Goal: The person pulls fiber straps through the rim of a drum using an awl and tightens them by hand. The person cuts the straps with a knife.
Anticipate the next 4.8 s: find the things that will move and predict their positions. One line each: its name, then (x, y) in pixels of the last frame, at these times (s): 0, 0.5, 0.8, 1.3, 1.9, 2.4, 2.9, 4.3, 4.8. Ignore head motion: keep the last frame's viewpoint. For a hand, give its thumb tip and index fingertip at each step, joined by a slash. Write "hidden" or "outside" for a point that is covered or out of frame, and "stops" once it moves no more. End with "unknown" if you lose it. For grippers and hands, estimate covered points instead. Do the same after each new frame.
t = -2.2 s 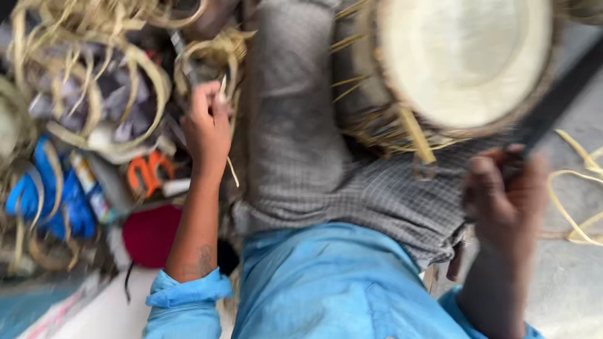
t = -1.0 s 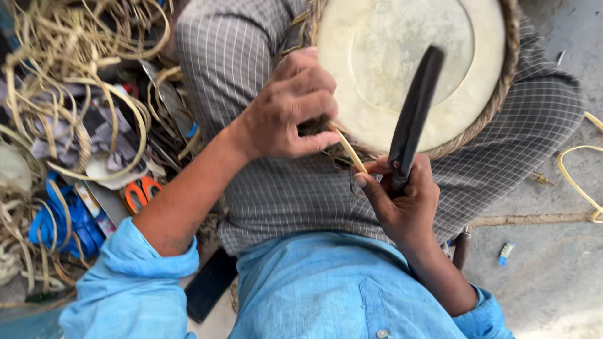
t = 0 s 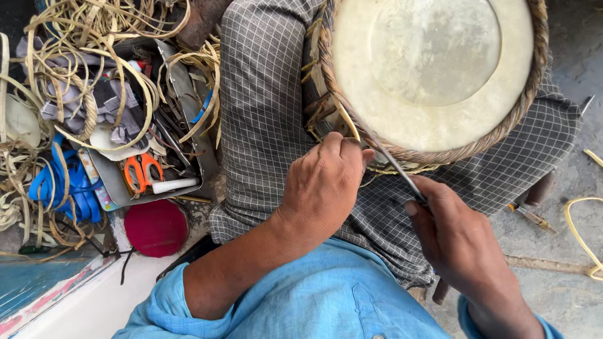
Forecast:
long knife with wooden handle: (400, 174) (375, 157) (372, 155) (366, 156) (362, 160) (360, 143) (363, 112) (378, 149) (370, 110)
pale flat fiber strap: (349, 122) (353, 121) (352, 120) (355, 125) (360, 132) (374, 137) (387, 133) (407, 125) (394, 129)
left hand: (367, 156)/(346, 162) (353, 156)/(350, 156) (353, 155)/(347, 154) (356, 158)/(341, 163) (360, 162)/(344, 164) (368, 159)/(348, 166) (380, 155)/(363, 160) (392, 158)/(376, 165) (368, 153)/(364, 143)
right hand: (407, 208)/(414, 181) (404, 205)/(408, 175) (402, 202)/(411, 192) (390, 203)/(397, 199) (387, 212)/(392, 203) (382, 197)/(391, 191) (381, 169)/(392, 158) (395, 209)/(401, 205) (380, 182)/(394, 165)

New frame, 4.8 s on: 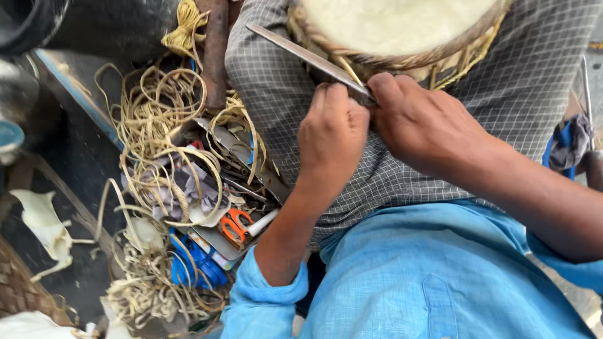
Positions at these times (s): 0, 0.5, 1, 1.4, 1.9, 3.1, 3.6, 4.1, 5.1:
drum with braided rim: (396, 33) (396, 33) (396, 33) (396, 33) (396, 33) (396, 33) (393, 25) (393, 11) outside
long knife with wooden handle: (325, 68) (364, 96) (376, 100) (324, 56) (329, 57) hidden outside (602, 67) (535, 40)
pale flat fiber strap: (349, 70) (336, 80) (345, 83) hidden hidden (330, 85) (330, 85) (349, 85) hidden
left hand: (354, 103)/(345, 97) (350, 95)/(345, 106) (349, 95)/(351, 112) (351, 92)/(351, 109) (356, 93)/(354, 112) (251, 155)/(272, 152) (332, 112)/(315, 77) (374, 110)/(344, 94) outside
right hand: (383, 119)/(384, 95) (409, 142)/(425, 131) (406, 137)/(423, 125) (376, 98)/(380, 82) (376, 98)/(389, 88) (427, 124)/(425, 118) (591, 108)/(595, 115) (579, 105)/(584, 111) (557, 91)/(530, 84)

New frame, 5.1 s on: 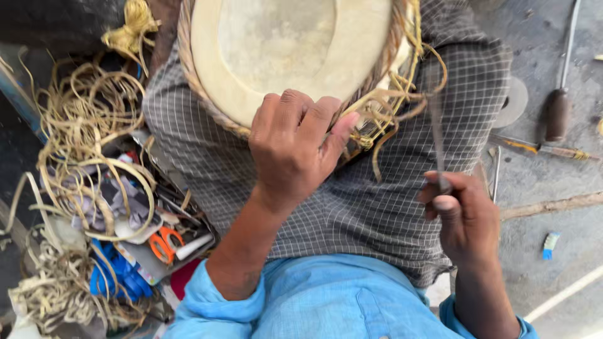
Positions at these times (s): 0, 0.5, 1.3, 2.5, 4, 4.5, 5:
drum with braided rim: (297, 61) (296, 58) (286, 55) (288, 58) (295, 48) (297, 44) (292, 42)
long knife with wooden handle: (438, 146) (385, 142) (382, 136) (378, 145) (376, 154) (378, 148) (371, 116)
left hand: (355, 115)/(333, 108) (368, 108)/(353, 100) (373, 124)/(350, 97) (393, 134)/(347, 107) (371, 116)/(349, 109) (387, 133)/(357, 111) (385, 112)/(346, 106)
right hand: (443, 196)/(433, 179) (404, 198)/(409, 163) (396, 187)/(404, 156) (392, 198)/(401, 167) (390, 199)/(398, 168) (393, 190)/(399, 159) (385, 161)/(396, 128)

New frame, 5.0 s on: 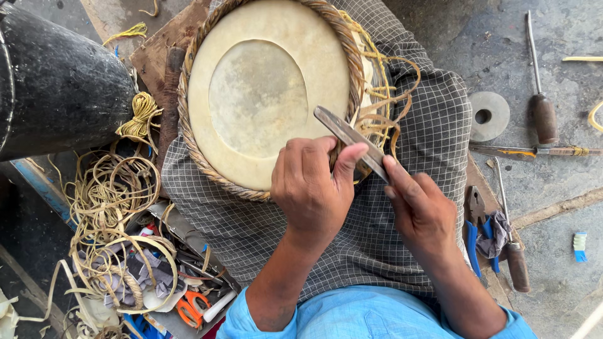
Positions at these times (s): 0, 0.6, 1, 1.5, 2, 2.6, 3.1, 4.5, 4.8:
drum with braided rim: (276, 96) (272, 93) (285, 89) (286, 89) (287, 93) (295, 89) (292, 90) (303, 97) (306, 107)
long knife with wooden handle: (360, 146) (420, 144) (368, 162) (367, 150) (369, 154) (373, 159) (363, 135) (361, 138) (361, 139)
left hand: (367, 147)/(332, 147) (355, 151)/(336, 135) (390, 161)/(339, 135) (386, 150)/(338, 149) (387, 151)/(340, 156) (358, 142)/(349, 142) (376, 142)/(349, 144) (386, 143)/(352, 144) (390, 154)/(357, 153)
right hand: (383, 183)/(384, 154) (431, 204)/(436, 172) (393, 205)/(394, 176) (393, 191)/(395, 164) (431, 109)/(450, 68) (400, 199)/(402, 171) (392, 183)/(397, 156) (391, 182)/(394, 153) (585, 27)/(563, 25)

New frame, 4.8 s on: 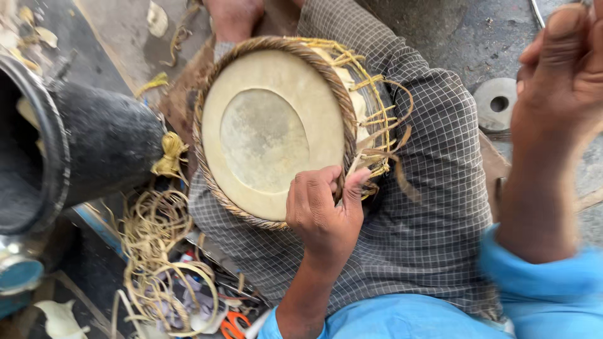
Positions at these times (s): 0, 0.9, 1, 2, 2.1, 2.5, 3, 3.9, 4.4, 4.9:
drum with braided rim: (283, 132) (278, 126) (278, 123) (282, 119) (281, 119) (282, 121) (281, 123) (273, 126) (290, 116) (290, 116)
long knife with wooden handle: (352, 150) (354, 153) (341, 141) (457, 150) (429, 154) (371, 172) (357, 168) (352, 179) outside outside
left hand: (368, 163)/(337, 166) (366, 157)/(333, 163) (365, 159)/(333, 163) (352, 175)/(341, 169) (350, 174)/(341, 171) (344, 176)/(343, 173) (348, 176)/(342, 168) (340, 175)/(336, 177) (286, 243)/(275, 227) (343, 287)/(335, 277)
right hand: (539, 12)/(518, 13) (396, 194)/(392, 166) (399, 158)/(393, 134) (466, 203)/(466, 171) (446, 209)/(441, 175) (407, 220)/(391, 192) (392, 213)/(374, 189) (388, 217)/(369, 196) (601, 181)/outside (573, 194)/(575, 190)

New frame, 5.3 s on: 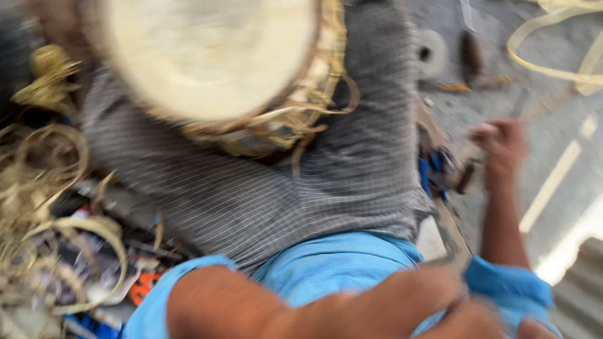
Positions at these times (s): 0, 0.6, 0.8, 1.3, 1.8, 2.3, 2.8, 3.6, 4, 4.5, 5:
drum with braided rim: (217, 61) (189, 53) (202, 56) (210, 56) (196, 39) (152, 76) stops
long knife with wooden handle: (506, 141) (468, 126) (468, 126) (468, 126) (468, 126) (468, 126) (468, 126) (468, 126) (468, 126) hidden hidden
awl with dark wooden handle: (466, 174) (417, 157) (360, 165) (341, 161) (314, 132) (318, 120) (266, 106) stops
thin brown fiber strap: (354, 99) (354, 99) (354, 99) (354, 99) (354, 99) (279, 147) (256, 144) (260, 122) (363, 18) (342, 44) (315, 42)
left hand: (418, 309)/(408, 306) (282, 113)/(225, 82) (262, 80)/(231, 54) (261, 79)/(244, 51) (264, 93)/(251, 66) (217, 148)/(202, 147) (224, 190)/(216, 177) (142, 103)/(172, 109) (275, 147)/(256, 118) (260, 130)/(242, 109) (179, 154)/(167, 151)
right hand: (490, 129)/(496, 126) (405, 141)/(388, 115) (358, 175)/(342, 147) (345, 167)/(322, 146) (327, 154)/(310, 132) (314, 149)/(306, 113) (230, 156)/(197, 144) (261, 176)/(252, 178) (289, 67)/(296, 43) (315, 81)/(345, 51) (259, 88)/(298, 50)

